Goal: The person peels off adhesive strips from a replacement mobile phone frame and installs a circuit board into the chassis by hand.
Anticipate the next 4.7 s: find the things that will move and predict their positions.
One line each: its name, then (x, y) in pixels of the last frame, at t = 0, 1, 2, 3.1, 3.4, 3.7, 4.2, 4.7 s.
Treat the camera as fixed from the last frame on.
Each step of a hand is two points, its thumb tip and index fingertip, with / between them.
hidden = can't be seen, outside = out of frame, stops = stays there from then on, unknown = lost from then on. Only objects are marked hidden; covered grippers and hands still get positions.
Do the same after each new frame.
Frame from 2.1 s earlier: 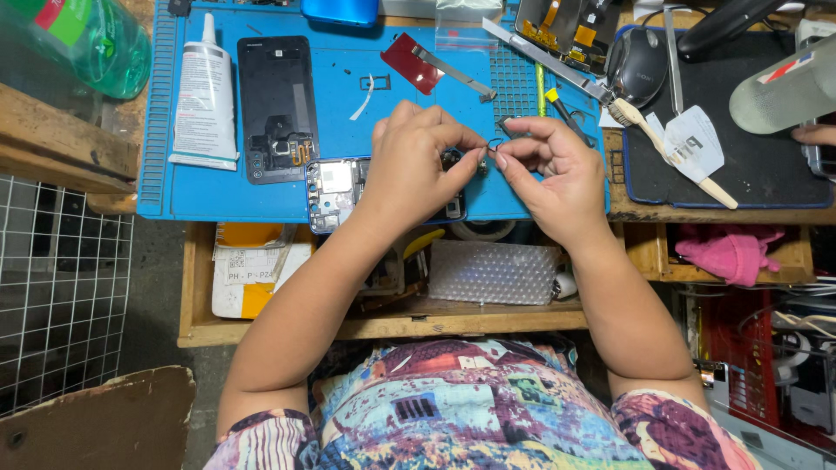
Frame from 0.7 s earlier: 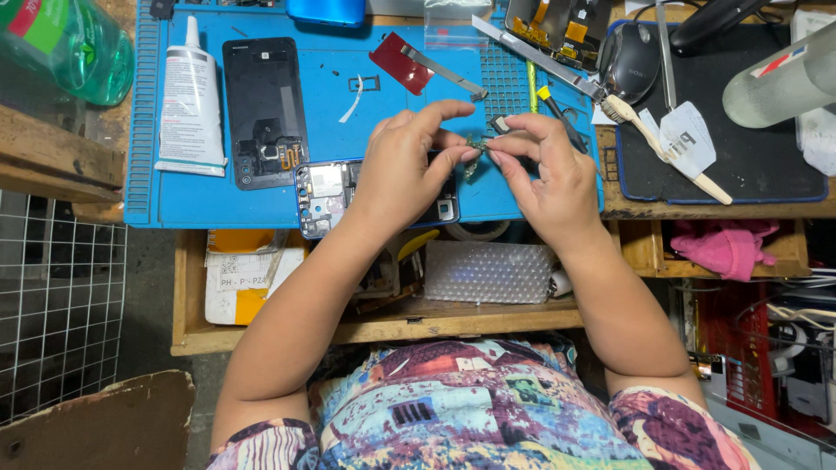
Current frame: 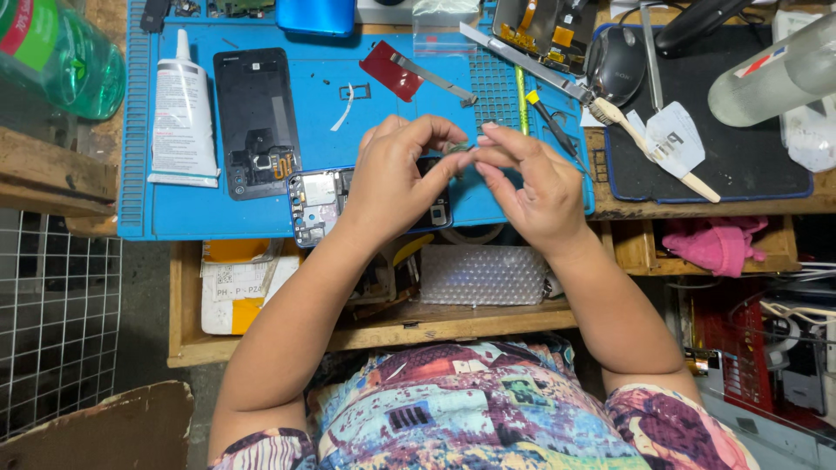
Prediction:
small green circuit board: (458, 150) (472, 170) (475, 178) (473, 175) (472, 166) (479, 170) (486, 166) (486, 157)
left hand: (466, 161)/(459, 137) (471, 172)/(471, 159) (468, 165)/(456, 162) (465, 160)/(454, 160) (466, 158)/(457, 158) (468, 160)/(471, 128) (475, 169)/(470, 155) (473, 164)/(473, 147)
right hand: (479, 165)/(490, 125) (486, 162)/(490, 156) (493, 164)/(495, 157) (481, 165)/(486, 155) (480, 168)/(487, 158) (488, 174)/(497, 156) (500, 173)/(507, 155) (505, 158)/(508, 137)

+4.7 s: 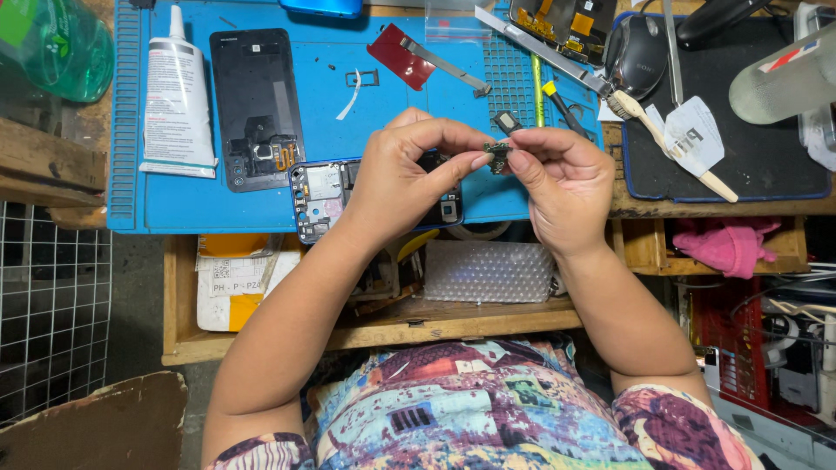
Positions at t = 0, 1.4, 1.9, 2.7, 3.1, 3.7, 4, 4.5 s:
small green circuit board: (498, 157) (492, 164) (488, 174) (484, 168) stops
left hand: (484, 163)/(484, 146) (480, 169)/(480, 150) (480, 177)/(480, 161) (475, 172)/(474, 156) (473, 170)/(475, 157) (478, 176)/(474, 159) (470, 162)/(468, 153) (476, 177)/(474, 160)
right hand: (517, 158)/(520, 137) (503, 170)/(514, 152) (502, 169)/(511, 161) (499, 163)/(507, 155) (499, 164)/(507, 158) (493, 169)/(504, 160) (499, 171)/(509, 149) (490, 176)/(498, 159)

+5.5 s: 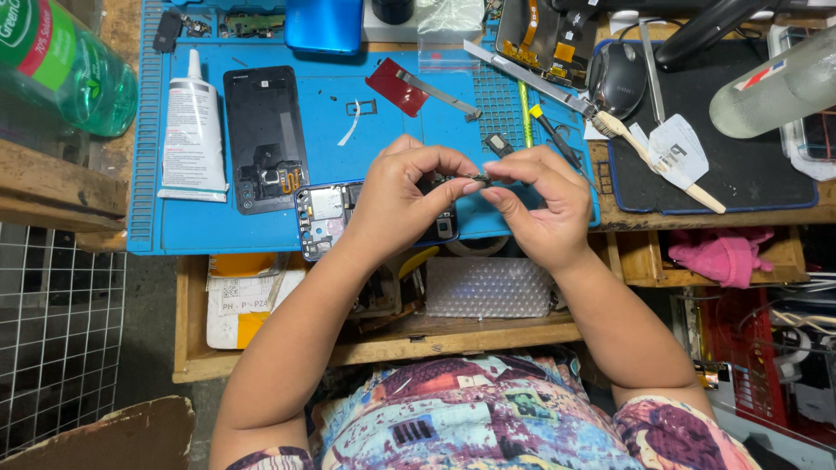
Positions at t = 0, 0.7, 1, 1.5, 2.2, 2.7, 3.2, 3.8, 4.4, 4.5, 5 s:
small green circuit board: (481, 181) (481, 181) (483, 178) (476, 186) (473, 179) (482, 174) (484, 164) (478, 185) (461, 184) stops
open blue phone chassis: (376, 217) (376, 217) (376, 217) (376, 217) (376, 217) (376, 217) (376, 217) (376, 217) (376, 217) (376, 217) (393, 211)
left hand: (474, 190)/(470, 173) (475, 192)/(470, 176) (475, 187)/(465, 173) (467, 189)/(462, 174) (468, 184)/(461, 168) (412, 153)/(415, 140) (422, 178)/(439, 155) (412, 140)/(423, 122) (411, 175)/(429, 155) (418, 201)/(443, 171) (426, 212)/(460, 178)
right hand: (482, 191)/(490, 168) (483, 190)/(489, 171) (505, 172)/(507, 150) (484, 182)/(490, 174) (491, 181)/(498, 147) (490, 181)/(492, 152) (488, 191)/(492, 144) (483, 214)/(480, 164) (475, 212)/(460, 161) (474, 213)/(459, 162) (475, 213)/(468, 159)

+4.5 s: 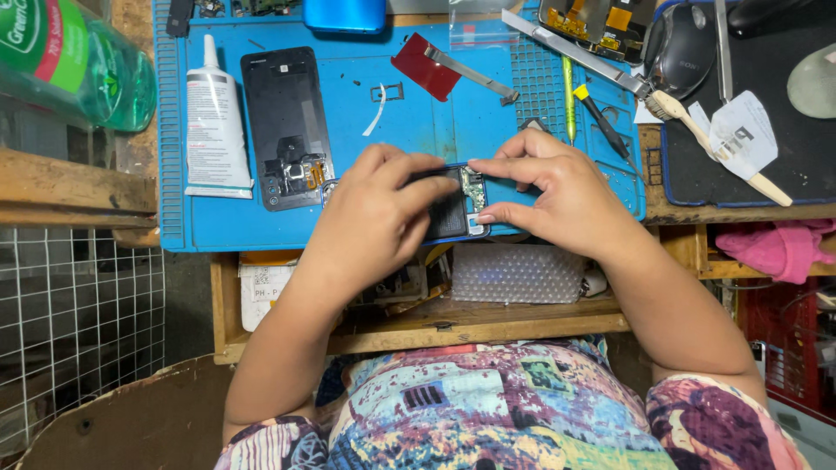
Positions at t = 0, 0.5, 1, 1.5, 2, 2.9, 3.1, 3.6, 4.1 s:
left hand: (425, 211)/(453, 180) (434, 222)/(472, 187) (437, 219)/(474, 187) (434, 214)/(466, 175) (434, 210)/(467, 175) (434, 217)/(470, 184) (431, 226)/(468, 188) (443, 251)/(467, 194) (447, 253)/(463, 188)
right hand: (486, 223)/(473, 166) (488, 223)/(482, 164) (487, 222)/(485, 171) (486, 223)/(486, 176) (492, 225)/(493, 169) (494, 228)/(493, 186) (490, 227)/(491, 188) (485, 220)/(485, 191) (482, 221)/(483, 196)

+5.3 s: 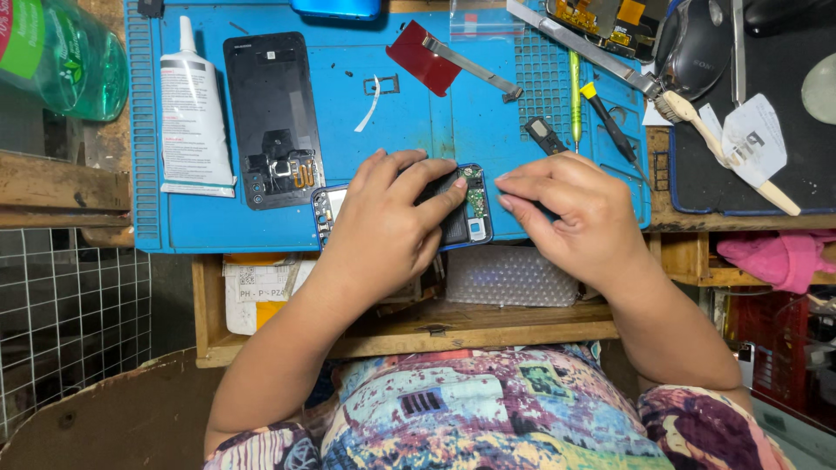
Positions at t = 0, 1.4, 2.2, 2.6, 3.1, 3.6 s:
left hand: (435, 222)/(462, 183) (452, 223)/(460, 180) (428, 215)/(457, 178) (431, 212)/(456, 183) (434, 216)/(457, 178) (422, 207)/(450, 173)
right hand: (504, 202)/(504, 184) (480, 219)/(474, 189) (477, 212)/(476, 190) (475, 215)/(483, 184) (477, 215)/(477, 193) (482, 226)/(477, 201)

